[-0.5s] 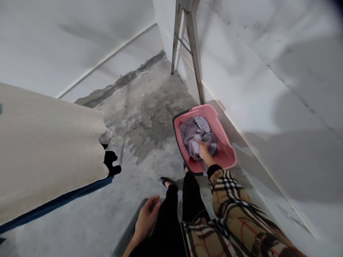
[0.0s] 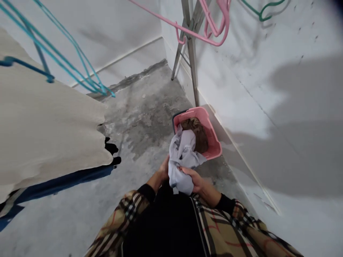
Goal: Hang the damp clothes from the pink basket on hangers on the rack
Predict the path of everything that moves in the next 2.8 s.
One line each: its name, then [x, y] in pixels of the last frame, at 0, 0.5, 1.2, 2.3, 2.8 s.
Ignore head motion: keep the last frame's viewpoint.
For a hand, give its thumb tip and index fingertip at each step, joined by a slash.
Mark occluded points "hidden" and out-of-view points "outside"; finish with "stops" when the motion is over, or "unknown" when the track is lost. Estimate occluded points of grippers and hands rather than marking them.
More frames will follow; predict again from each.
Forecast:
light lavender garment: [182, 158] [161, 176] [101, 204] outside outside
right hand: [182, 170]/[176, 171] [172, 208]/[163, 204] [135, 178]/[140, 166] unknown

